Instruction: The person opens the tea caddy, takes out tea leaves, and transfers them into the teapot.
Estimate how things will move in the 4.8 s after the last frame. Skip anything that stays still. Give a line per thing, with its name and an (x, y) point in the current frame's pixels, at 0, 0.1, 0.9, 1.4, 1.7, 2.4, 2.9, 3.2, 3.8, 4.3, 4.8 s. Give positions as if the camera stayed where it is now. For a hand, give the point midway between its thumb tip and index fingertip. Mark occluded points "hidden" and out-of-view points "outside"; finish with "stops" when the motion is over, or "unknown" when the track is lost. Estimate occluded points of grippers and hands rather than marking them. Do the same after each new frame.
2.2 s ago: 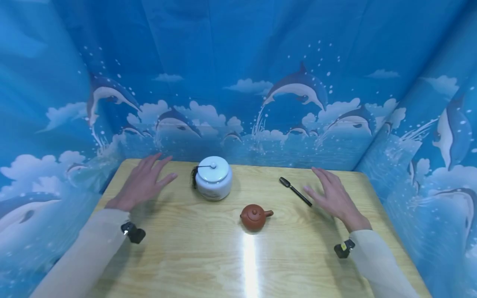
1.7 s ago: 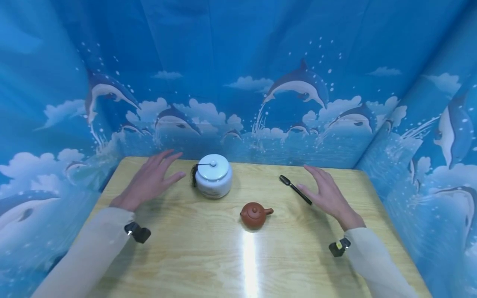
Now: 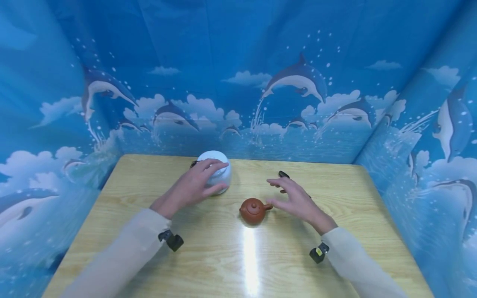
small brown clay teapot lid: (253, 207) (253, 207) (253, 207) (253, 207) (254, 207) (253, 206) (254, 205) (258, 206) (269, 210) (276, 214) (279, 219)
left hand: (227, 175) (230, 178) (244, 200) (246, 208) stops
right hand: (267, 191) (265, 192) (256, 203) (254, 205) (254, 205) (253, 205) (255, 204) (259, 205) (270, 209) (277, 214) (281, 219)

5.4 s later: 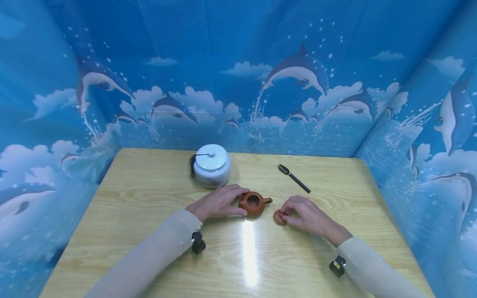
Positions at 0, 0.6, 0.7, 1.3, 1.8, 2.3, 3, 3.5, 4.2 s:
left hand: (247, 203) (246, 201) (246, 201) (236, 198) (217, 196) (201, 187) (195, 168) (196, 169) (203, 165)
right hand: (281, 217) (280, 214) (280, 212) (278, 197) (270, 189) (261, 182) (245, 174) (238, 170) (224, 161)

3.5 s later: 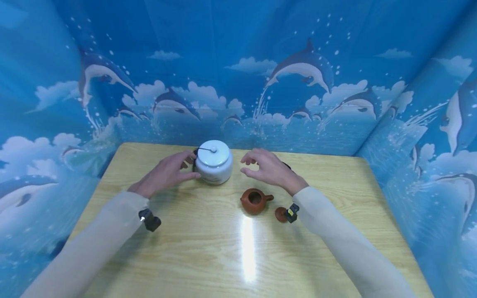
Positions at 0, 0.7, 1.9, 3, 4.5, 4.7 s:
white tea caddy lid with tassel: (213, 152) (213, 152) (212, 154) (212, 154) (202, 165) (199, 177)
left hand: (198, 166) (205, 161) (210, 158) (211, 159) (209, 161) (208, 156)
right hand: (240, 167) (226, 158) (210, 151) (211, 150) (203, 163) (200, 174)

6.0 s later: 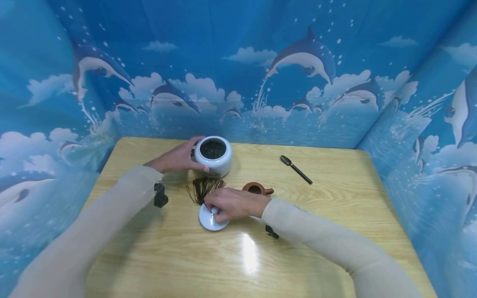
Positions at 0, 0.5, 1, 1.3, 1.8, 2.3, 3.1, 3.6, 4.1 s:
right hand: (213, 213) (213, 213) (213, 211) (220, 201) (241, 182) (265, 166) (300, 170) (303, 175) (302, 166)

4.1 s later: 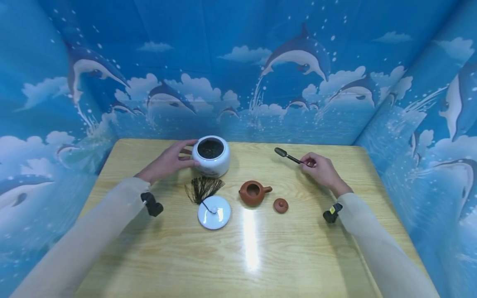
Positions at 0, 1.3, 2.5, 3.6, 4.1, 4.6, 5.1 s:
dark wooden tea scoop: (294, 159) (264, 136) (226, 139) (221, 147) (222, 147) (222, 145) (227, 142)
right hand: (300, 164) (271, 133) (232, 136) (221, 145) (222, 144) (225, 141) (232, 138)

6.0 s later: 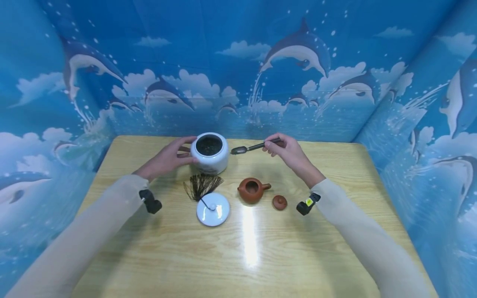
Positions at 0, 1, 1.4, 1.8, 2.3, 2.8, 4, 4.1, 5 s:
dark wooden tea scoop: (256, 147) (270, 174) (270, 176) (269, 176) (269, 176) (269, 165) (242, 138) (239, 136) (222, 133)
right hand: (264, 142) (278, 168) (277, 171) (274, 172) (271, 175) (276, 162) (250, 133) (246, 131) (225, 131)

